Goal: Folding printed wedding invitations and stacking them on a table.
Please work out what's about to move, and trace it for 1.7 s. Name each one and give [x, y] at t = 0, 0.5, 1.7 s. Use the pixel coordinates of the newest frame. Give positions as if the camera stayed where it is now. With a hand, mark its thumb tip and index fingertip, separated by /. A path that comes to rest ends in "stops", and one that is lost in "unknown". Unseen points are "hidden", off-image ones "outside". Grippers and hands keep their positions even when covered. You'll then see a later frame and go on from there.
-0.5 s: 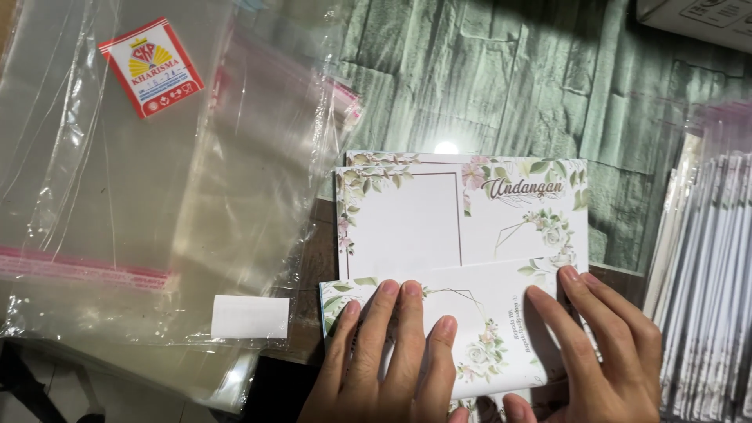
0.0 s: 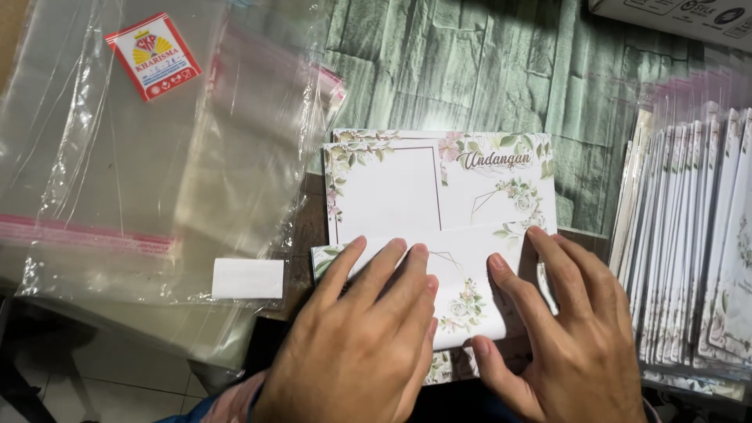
folded floral wedding invitation: [430, 291] [430, 306] [448, 301]
left hand: [436, 322]/[434, 278] [428, 336]/[432, 293] [419, 346]/[430, 301]
right hand: [473, 334]/[494, 265] [474, 350]/[478, 274] [428, 390]/[423, 359]

